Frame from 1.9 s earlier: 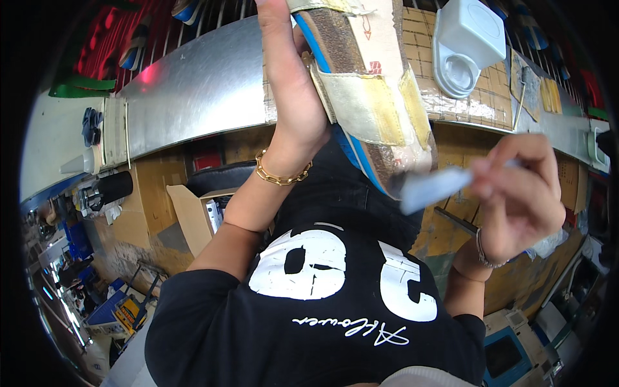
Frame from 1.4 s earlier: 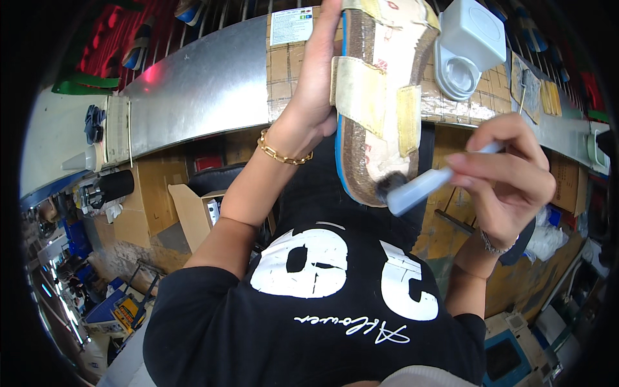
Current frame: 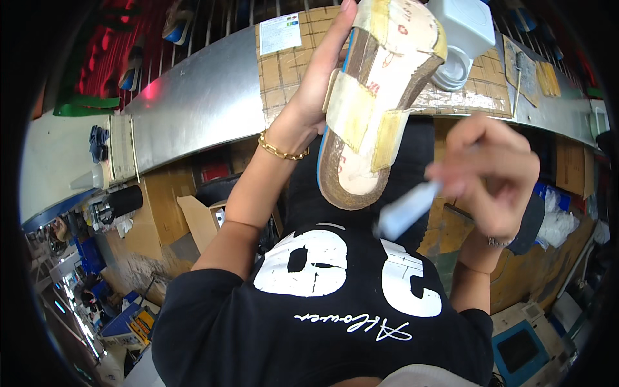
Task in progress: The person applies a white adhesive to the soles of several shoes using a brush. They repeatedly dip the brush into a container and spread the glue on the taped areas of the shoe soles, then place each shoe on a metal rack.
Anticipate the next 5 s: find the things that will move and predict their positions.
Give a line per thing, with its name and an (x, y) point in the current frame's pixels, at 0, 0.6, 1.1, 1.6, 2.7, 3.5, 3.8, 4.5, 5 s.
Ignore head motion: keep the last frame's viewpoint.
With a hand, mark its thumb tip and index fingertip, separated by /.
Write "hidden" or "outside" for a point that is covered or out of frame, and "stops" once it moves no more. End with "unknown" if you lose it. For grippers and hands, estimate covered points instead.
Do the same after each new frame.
white-handled glue brush: (416, 203) (473, 60) (469, 81) (467, 82) (460, 75) (476, 51) (496, 57) (498, 75) (490, 109)
blue cork-soled sandal: (377, 102) (270, 8) outside outside stops
green cork-soled sandal: hidden outside outside outside (279, 68) (418, 111) (424, 111) (430, 117) (430, 112)
left hand: outside/(403, 21) outside outside outside (332, 83)/(268, 3) (396, 89)/(393, 50) (397, 91)/(399, 52) (404, 98)/(410, 57) (401, 104)/(397, 34)
right hand: (435, 188)/(434, 166) (484, 74)/(477, 63) (470, 91)/(469, 74) (481, 97)/(484, 88) (470, 85)/(464, 84) (501, 75)/(510, 53) (520, 81)/(536, 63) (526, 95)/(537, 74) (516, 118)/(521, 95)

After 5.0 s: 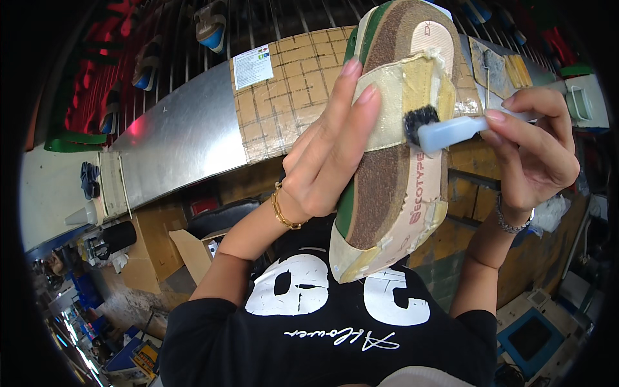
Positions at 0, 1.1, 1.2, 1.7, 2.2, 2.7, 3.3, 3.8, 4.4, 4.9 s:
white-handled glue brush: (459, 129) (448, 129) (447, 141) (428, 189) (431, 149) (436, 149) (432, 204) (439, 169) (424, 223) (432, 208)
green cork-soled sandal: (399, 145) (388, 131) (388, 131) (384, 127) (373, 114) (386, 114) (394, 124) (387, 114) (375, 114) (365, 133)
left hand: (371, 141)/(360, 73) (354, 102)/(343, 56) (356, 102)/(341, 55) (353, 79)/(315, 34) (363, 73)/(306, 24) (359, 75)/(323, 27) (350, 77)/(335, 26) (379, 97)/(327, 29) (364, 95)/(333, 38) (376, 118)/(358, 65)
right hand: (487, 132)/(489, 110) (463, 135)/(480, 116) (461, 146)/(476, 123) (445, 187)/(457, 173) (450, 156)/(456, 134) (452, 155)/(471, 137) (445, 201)/(455, 183) (461, 182)/(472, 161) (436, 219)/(449, 206) (437, 190)/(447, 176)

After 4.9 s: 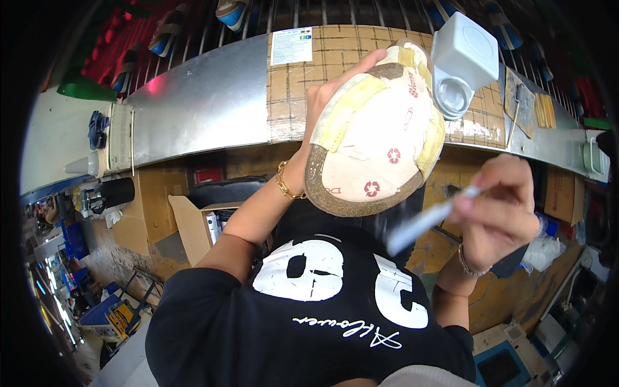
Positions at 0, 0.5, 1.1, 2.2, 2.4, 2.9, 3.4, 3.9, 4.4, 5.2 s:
white-handled glue brush: (426, 222) (432, 211) (463, 104) (460, 118) (483, 95) (474, 135) (457, 164) (456, 110) (455, 117) (434, 181)
green cork-soled sandal: (375, 134) (367, 140) (336, 97) (420, 135) (425, 142) (424, 143) (419, 146) (400, 132) (403, 136) (397, 132)
left hand: (389, 121)/(382, 66) (386, 108)/(378, 59) (242, 59)/(337, 43) (381, 91)/(426, 107) (388, 121)/(426, 126) (387, 123)/(429, 124) (377, 77)/(441, 104) (337, 29)/(422, 54) (348, 37)/(428, 64) (317, 29)/(413, 44)
right hand: (434, 205)/(448, 192) (441, 203)/(452, 185) (478, 115)/(480, 108) (483, 130)/(495, 115) (503, 117)/(514, 105) (497, 143)/(511, 127) (479, 168)/(496, 148) (481, 121)/(487, 109) (481, 133)/(496, 121) (460, 177)/(466, 157)

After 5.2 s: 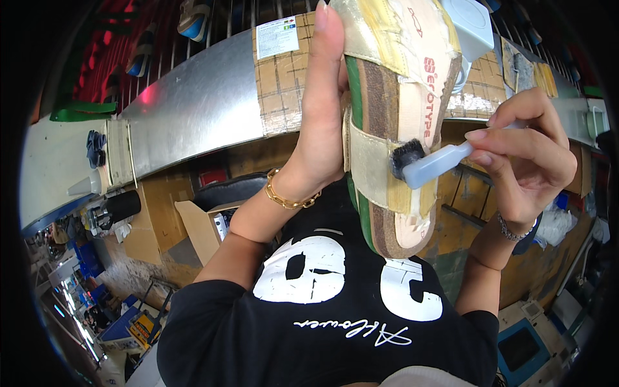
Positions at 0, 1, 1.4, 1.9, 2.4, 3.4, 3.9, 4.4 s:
white-handled glue brush: (443, 160) (433, 156) (424, 165) (415, 215) (424, 215) (446, 36) (488, 77) (475, 90)
green cork-soled sandal: (399, 111) (335, 74) (340, 73) (374, 91) (389, 114) (385, 94) outside outside
left hand: (298, 11)/(404, 18) (192, 67)/outside (190, 53)/outside (296, 3)/(371, 3) outside/(398, 12) (330, 10)/(395, 27) outside outside
right hand: (470, 154)/(475, 131) (450, 168)/(465, 150) (443, 172)/(454, 146) (434, 196)/(435, 175) (434, 197)/(435, 178) (472, 40)/(471, 27) (496, 94)/(495, 85) (475, 97)/(469, 89)

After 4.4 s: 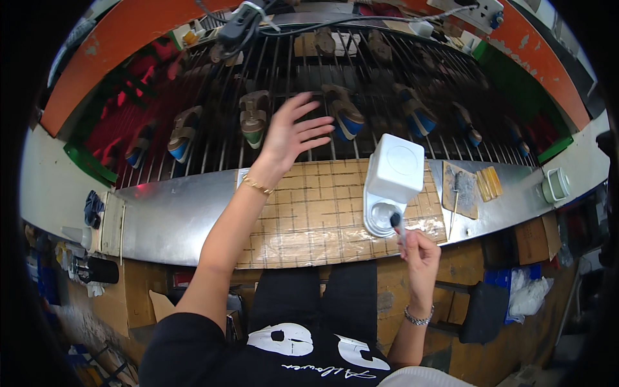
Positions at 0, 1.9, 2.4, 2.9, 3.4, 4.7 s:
white-handled glue brush: (400, 230) (422, 207) (385, 235) (396, 243) (390, 280) (370, 313)
blue cork-soled sandal: (343, 111) (313, 270) (347, 274) (349, 280) (350, 280) (337, 270)
left hand: (296, 98)/(311, 108) (324, 264)/(292, 212) (338, 256)/(332, 235) (336, 265)/(329, 245) (335, 266)/(324, 242) (330, 239)/(300, 200)
right hand: (400, 236)/(396, 230) (428, 225)/(433, 213) (408, 247)/(411, 233) (420, 250)/(421, 238) (414, 279)/(408, 267) (382, 312)/(383, 306)

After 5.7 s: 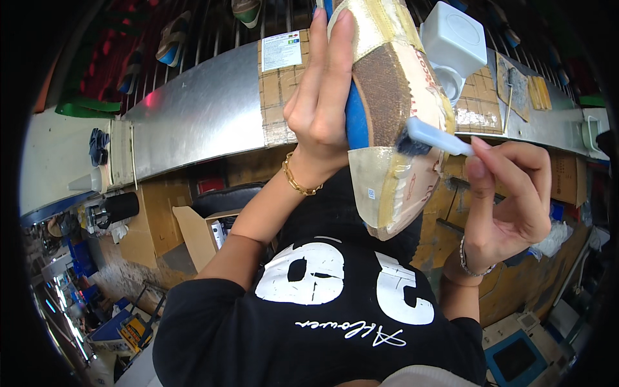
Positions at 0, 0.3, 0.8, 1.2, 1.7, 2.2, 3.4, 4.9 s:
white-handled glue brush: (441, 140) (444, 177) (450, 185) (439, 213) (419, 260) (414, 166) (424, 222) (464, 97)
blue cork-soled sandal: (397, 111) (400, 115) (408, 124) (411, 127) (401, 141) (380, 101) (358, 129) (341, 111)
left hand: (386, 66)/(336, 11) (373, 57)/(336, 9) (373, 68)/(351, 19) (375, 75)/(354, 24) (378, 80)/(356, 25) (355, 63)/(320, 8) (376, 92)/(365, 37) (286, 53)/(359, 58)
right hand: (457, 162)/(474, 143) (451, 182)/(469, 166) (455, 191)/(476, 172) (451, 213)/(469, 200) (450, 218)/(461, 201) (437, 186)/(450, 159) (441, 200)/(447, 180) (476, 102)/(470, 104)

